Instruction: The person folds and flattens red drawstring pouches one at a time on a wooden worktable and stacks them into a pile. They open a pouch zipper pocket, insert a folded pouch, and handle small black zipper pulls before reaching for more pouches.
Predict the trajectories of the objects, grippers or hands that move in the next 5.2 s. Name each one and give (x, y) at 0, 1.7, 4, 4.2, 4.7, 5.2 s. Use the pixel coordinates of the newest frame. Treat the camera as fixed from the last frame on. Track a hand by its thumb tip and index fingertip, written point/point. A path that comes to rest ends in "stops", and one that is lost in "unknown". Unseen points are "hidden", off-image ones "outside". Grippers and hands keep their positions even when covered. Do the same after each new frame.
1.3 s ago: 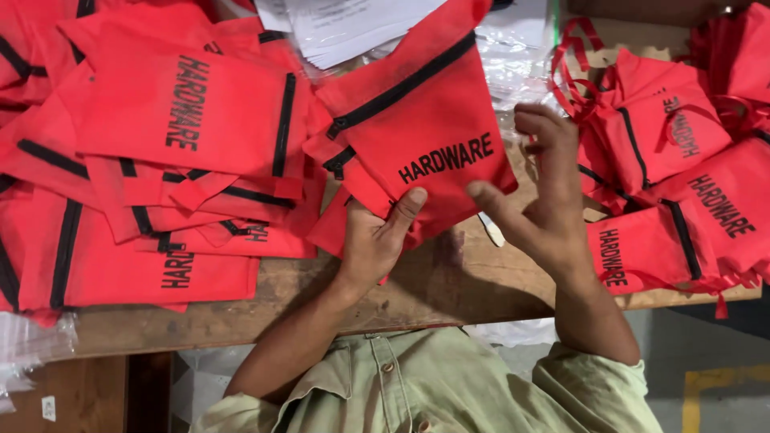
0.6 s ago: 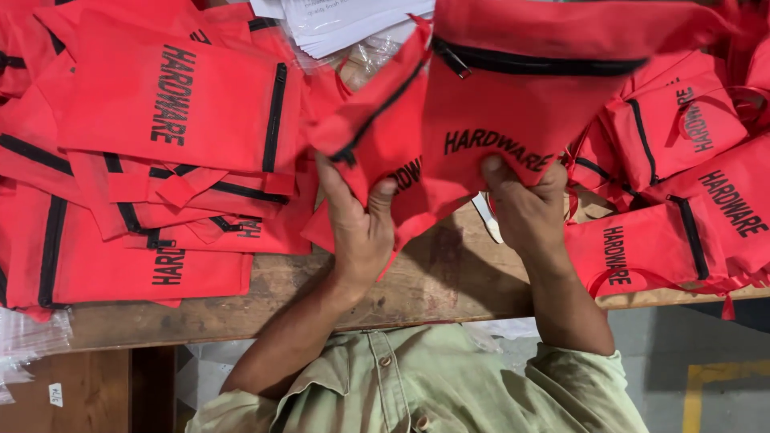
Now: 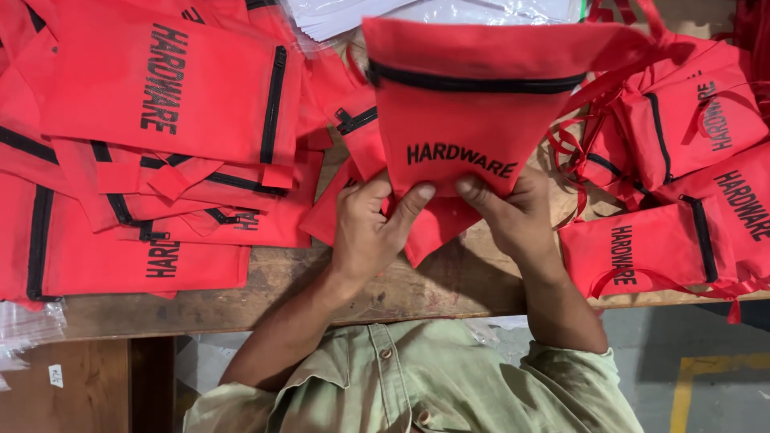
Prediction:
red HARDWARE zipper pouch: (469, 108) outside hidden hidden hidden hidden
red HARDWARE zipper pouch: (365, 135) (435, 133) hidden hidden hidden hidden
red HARDWARE zipper pouch: hidden hidden hidden hidden outside (426, 80)
left hand: (433, 193)/(427, 178) (454, 193)/(438, 161) (461, 217)/(459, 160) (463, 221)/(464, 164) (473, 221)/(467, 156) (422, 179)/(443, 181)
right hand: (463, 181)/(465, 168) outside outside (745, 67)/outside outside (530, 177)/(572, 108)

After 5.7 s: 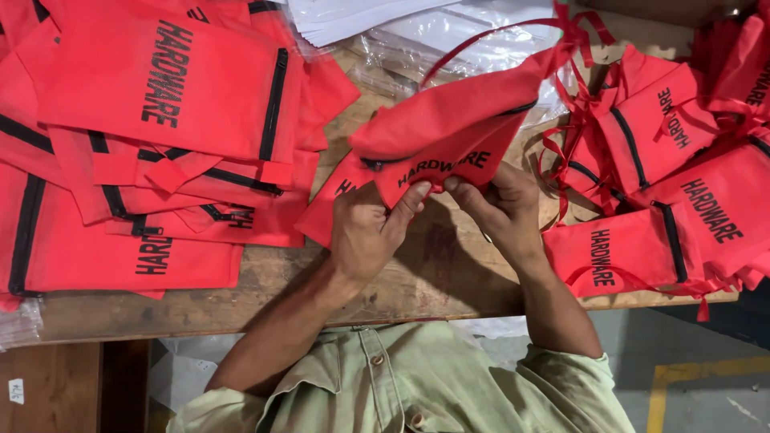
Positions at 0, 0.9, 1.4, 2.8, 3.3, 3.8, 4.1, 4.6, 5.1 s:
red HARDWARE zipper pouch: (451, 135) (632, 47) (689, 15) (641, 2) (641, 2) (641, 2) (641, 2) (641, 2) hidden
red HARDWARE zipper pouch: hidden hidden hidden outside outside (471, 97) (419, 75) (418, 97) (449, 108)
left hand: (425, 185)/(421, 185) (438, 204)/(434, 168) (454, 208)/(451, 151) (452, 214)/(449, 150) (453, 213)/(455, 150) (420, 169)/(431, 142) (426, 173)/(425, 167) (407, 178)/(399, 197) (415, 186)/(416, 184)
right hand: (457, 183)/(454, 172) (579, 131)/(580, 117) (683, 21)/(669, 23) (698, 35)/(719, 24) (742, 88)/(742, 86) (540, 152)/(544, 116) (442, 174)/(443, 156) (441, 191)/(438, 173) (470, 167)/(470, 147)

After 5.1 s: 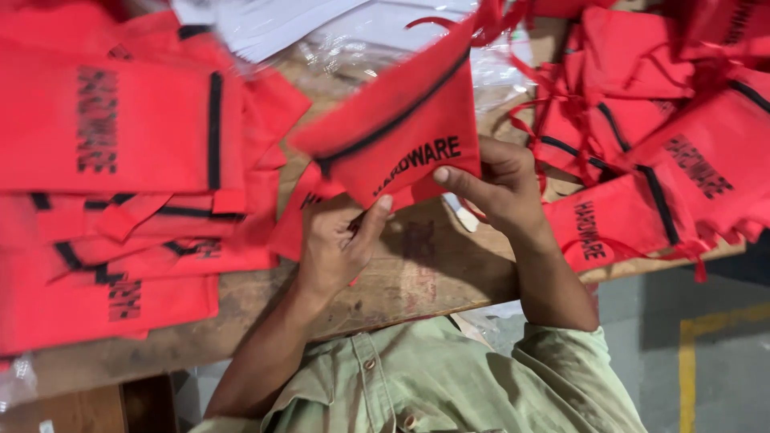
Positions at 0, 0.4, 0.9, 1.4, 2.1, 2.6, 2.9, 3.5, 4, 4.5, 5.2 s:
red HARDWARE zipper pouch: (403, 126) outside outside outside stops
red HARDWARE zipper pouch: hidden hidden hidden hidden (623, 46) (421, 106) (436, 94) (425, 165) (418, 188) (449, 223) outside
left hand: (388, 203)/(391, 200) (413, 210)/(402, 157) (412, 217)/(406, 159) (415, 218)/(408, 157) (429, 212)/(394, 136) (390, 198)/(391, 188) (380, 198)/(383, 186) (381, 220)/(371, 189) (399, 233)/(396, 196) (418, 246)/(408, 205) (419, 227)/(393, 166)
right hand: (443, 175)/(441, 154) outside unknown

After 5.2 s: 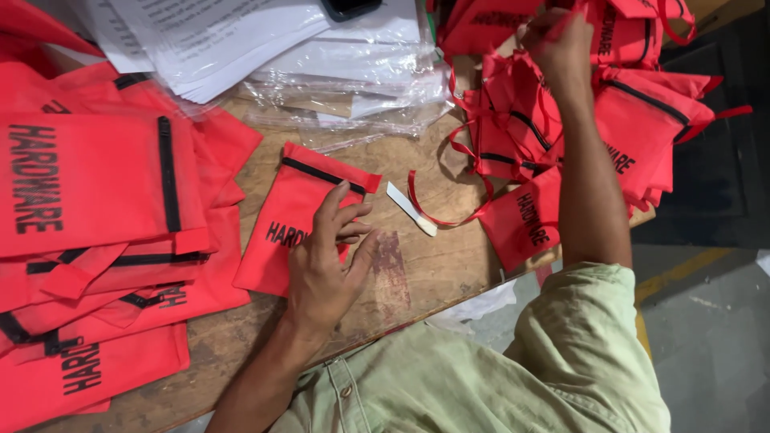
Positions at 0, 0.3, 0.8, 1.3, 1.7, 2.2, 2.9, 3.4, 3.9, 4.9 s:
red HARDWARE zipper pouch: (571, 18) (615, 29) hidden hidden hidden hidden hidden hidden hidden hidden
red HARDWARE zipper pouch: (535, 114) (535, 114) (587, 72) (380, 204) (317, 169) (324, 164) (502, 65) (482, 28) stops
red HARDWARE zipper pouch: hidden hidden (521, 101) (521, 101) (521, 101) (521, 101) (521, 101) (521, 101) (526, 52) (370, 163)
left hand: (379, 238)/(344, 185) (380, 239)/(349, 184) (379, 238)/(352, 185) (365, 237)/(344, 204) (358, 223)/(349, 221) (337, 223)/(344, 228) (371, 237)/(359, 198) (382, 234)/(371, 186) (383, 236)/(374, 191) (333, 225)/(339, 231)
right hand: (524, 29)/(533, 22) (551, 74)/(564, 53) (608, 47)/(606, 64) (439, 208)/(425, 166) (391, 207)/(387, 199) (388, 222)/(384, 211) (519, 77)/(528, 44) (510, 24)/(519, 15) (511, 94)/(528, 66) (451, 202)/(444, 182)

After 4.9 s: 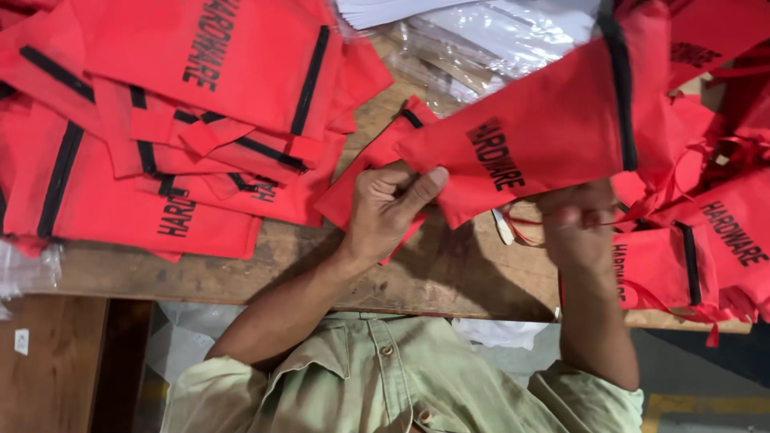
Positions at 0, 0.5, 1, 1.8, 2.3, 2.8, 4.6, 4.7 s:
red HARDWARE zipper pouch: (547, 126) (468, 233) (683, 54) (678, 24) stops
red HARDWARE zipper pouch: (646, 167) (646, 167) (646, 167) (710, 114) outside (477, 69) outside outside
left hand: (437, 180)/(437, 189) (419, 176)/(429, 173) (458, 184)/(454, 155) (477, 192)/(467, 149) (490, 204)/(492, 152) (468, 186)/(473, 196) (468, 218)/(477, 155) (468, 218)/(478, 154)
right hand: (569, 208)/(566, 187) (470, 253)/(468, 209) (719, 51)/(734, 76) (659, 155)/(669, 145) outside (522, 200)/(532, 160) outside outside

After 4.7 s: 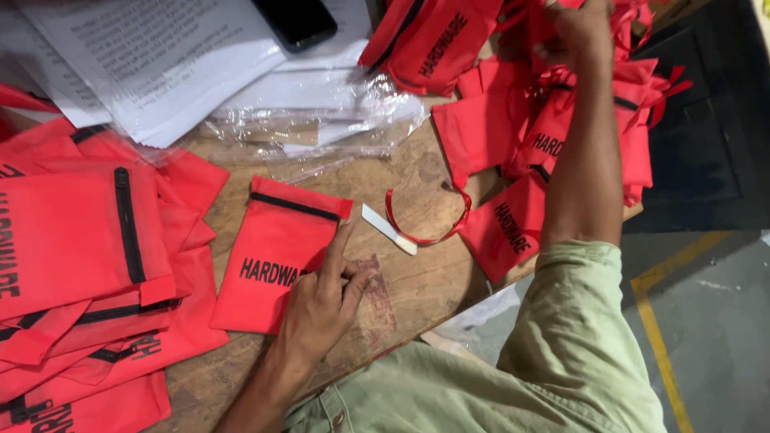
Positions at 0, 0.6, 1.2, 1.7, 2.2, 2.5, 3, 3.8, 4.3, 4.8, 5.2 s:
red HARDWARE zipper pouch: (556, 26) (585, 41) (585, 41) hidden hidden hidden hidden hidden hidden hidden hidden
red HARDWARE zipper pouch: (479, 132) (465, 125) (501, 119) (351, 242) (344, 253) (369, 236) (547, 79) (425, 64) stops
red HARDWARE zipper pouch: (493, 77) (493, 77) (493, 77) (493, 77) (493, 77) (493, 77) (493, 77) (493, 77) (487, 91) (511, 80) (365, 246)
left hand: (368, 275)/(343, 219) (374, 278)/(356, 220) (376, 270)/(345, 212) (353, 267)/(358, 265) (336, 265)/(337, 272) (334, 267)/(336, 273) (359, 274)/(344, 223) (381, 283)/(370, 234) (383, 287)/(374, 237) (386, 287)/(374, 234) (346, 264)/(334, 237)
right hand: (558, 3)/outside (469, 127)/(470, 100) (524, 101)/(531, 94) (469, 175)/(474, 180) (468, 175)/(462, 169) (466, 194)/(477, 186) (610, 61)/(621, 78) (482, 92)/(508, 75) (485, 68)/(502, 52) (503, 86)/(519, 73) (411, 208)/(413, 204)

